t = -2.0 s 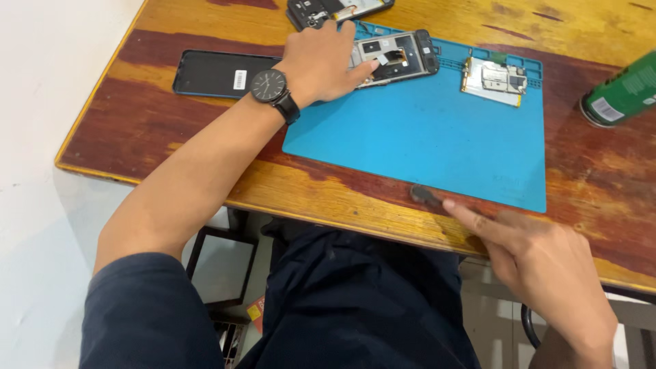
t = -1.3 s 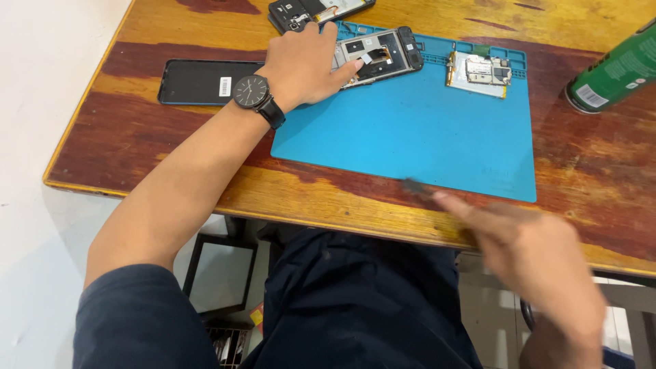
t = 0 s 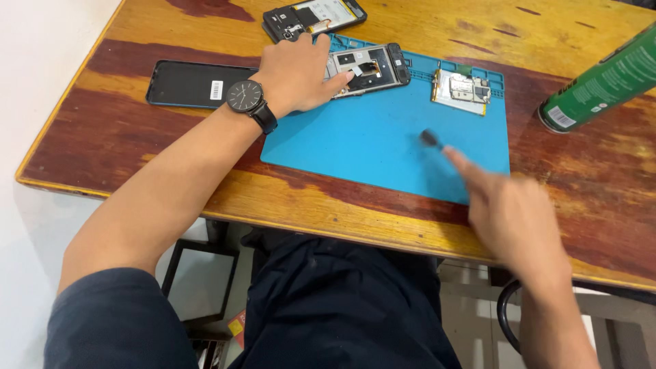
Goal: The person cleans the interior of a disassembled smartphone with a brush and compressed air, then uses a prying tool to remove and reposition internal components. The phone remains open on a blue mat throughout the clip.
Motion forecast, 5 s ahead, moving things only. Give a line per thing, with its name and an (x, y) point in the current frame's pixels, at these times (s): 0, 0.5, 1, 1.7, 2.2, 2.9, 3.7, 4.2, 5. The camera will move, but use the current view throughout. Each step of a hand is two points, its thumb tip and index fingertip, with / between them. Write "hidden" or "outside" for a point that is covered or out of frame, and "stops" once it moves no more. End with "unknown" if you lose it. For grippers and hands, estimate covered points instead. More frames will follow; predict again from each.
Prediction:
black cleaning brush: (445, 150) (468, 115) (445, 122) (403, 193) (405, 202) (404, 195) (407, 176) (447, 176) (397, 176)
right hand: (476, 184)/(451, 151) (501, 148)/(476, 116) (477, 150)/(448, 120) (445, 234)/(399, 185) (435, 245)/(398, 195) (427, 214)/(377, 180) (455, 203)/(402, 169) (496, 212)/(452, 174) (444, 200)/(393, 172)

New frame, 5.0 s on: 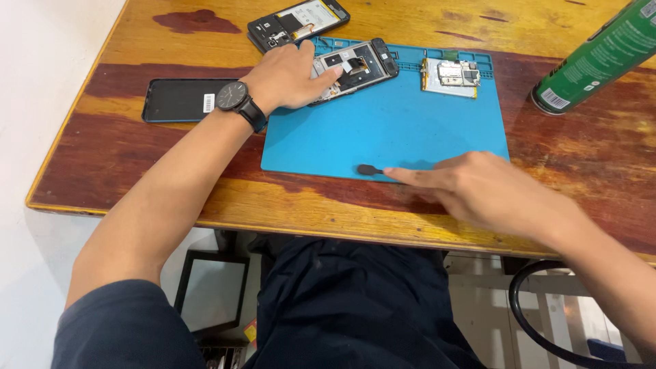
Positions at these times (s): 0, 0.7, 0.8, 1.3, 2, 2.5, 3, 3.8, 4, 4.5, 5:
black cleaning brush: (392, 172) (508, 190) (506, 189) (531, 153) (506, 171) (483, 161) (476, 150) (467, 122) (426, 168) (442, 121) (472, 125)
opened silver and black phone frame: (346, 71) (347, 70) (347, 69) (348, 68) (349, 69) (349, 69) (350, 70) (348, 72) (346, 73) (349, 74) (363, 73)
left hand: (335, 72)/(301, 62) (334, 114)/(301, 61) (334, 114)/(302, 61) (334, 115)/(303, 60) (331, 115)/(305, 62) (331, 115)/(306, 61) (332, 114)/(308, 58) (331, 116)/(306, 63) (330, 116)/(304, 65) (332, 115)/(322, 50) (357, 99)/(329, 49)
right hand: (440, 191)/(387, 168) (531, 207)/(513, 184) (537, 207)/(512, 193) (546, 158)/(519, 151) (509, 182)/(485, 182) (500, 170)/(480, 166) (488, 158)/(471, 151) (477, 144)/(459, 135) (433, 175)/(404, 161) (456, 131)/(444, 125) (492, 72)/(492, 66)

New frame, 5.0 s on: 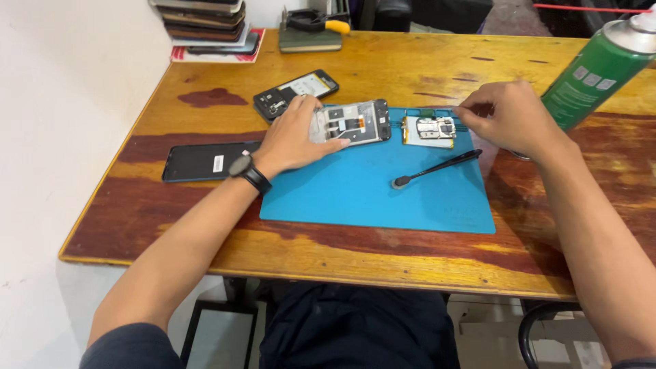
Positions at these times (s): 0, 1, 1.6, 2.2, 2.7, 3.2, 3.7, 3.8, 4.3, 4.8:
left hand: (344, 146)/(318, 107) (334, 147)/(327, 106) (335, 153)/(332, 113) stops
right hand: (459, 116)/(459, 110) (452, 140)/(457, 137) (400, 142)/(392, 131) (391, 136)/(389, 132) (392, 131)/(393, 130) (393, 135)/(390, 135) (393, 135)/(388, 133) (392, 135)/(387, 133) (390, 135)/(388, 134) (387, 138)/(387, 134)

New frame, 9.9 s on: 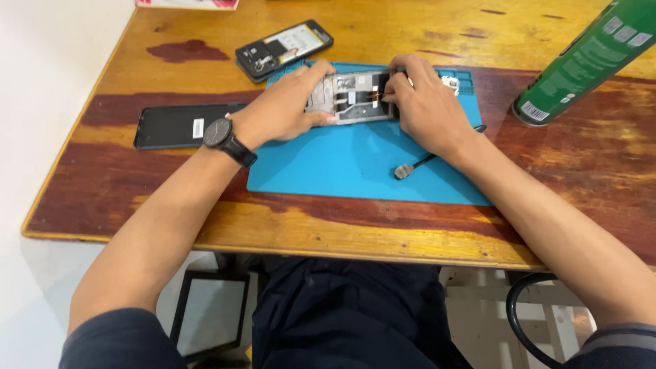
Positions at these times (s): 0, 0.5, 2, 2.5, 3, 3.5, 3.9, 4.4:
opened silver and black phone frame: (353, 97) (363, 103) (364, 113) stops
left hand: (333, 122)/(332, 75) (337, 124)/(341, 79) (341, 137)/(342, 85) stops
right hand: (391, 97)/(396, 91) (418, 73)/(423, 71) (405, 102)/(405, 92) (404, 104)/(402, 100) (397, 120)/(395, 114) (393, 133)/(388, 125) (389, 134)/(384, 126) (383, 133)/(377, 127)

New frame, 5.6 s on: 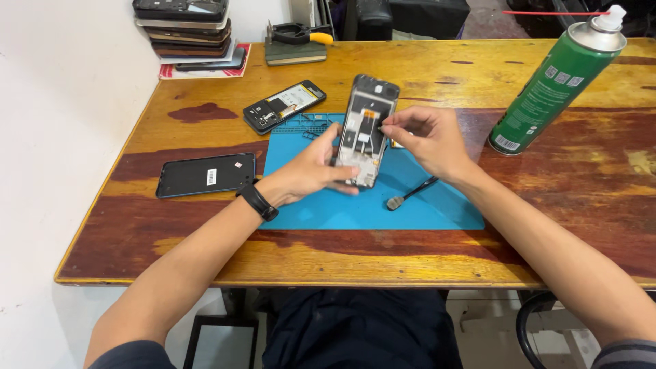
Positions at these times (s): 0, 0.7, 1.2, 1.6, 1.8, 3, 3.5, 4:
opened silver and black phone frame: (366, 131) (365, 147) (363, 147) (363, 147) (362, 148) (348, 171) stops
left hand: (356, 170)/(359, 137) (366, 153)/(369, 132) (366, 152)/(367, 128) (365, 152)/(367, 132) (364, 152)/(367, 133) (355, 170)/(346, 122) (354, 169)/(367, 155) (355, 169)/(369, 156)
right hand: (387, 131)/(385, 126) (387, 133)/(382, 125) (384, 140)/(378, 135) (384, 136)/(373, 133) (386, 141)/(373, 135) (373, 160)/(368, 156) (376, 164)/(363, 159) (383, 165)/(363, 158)

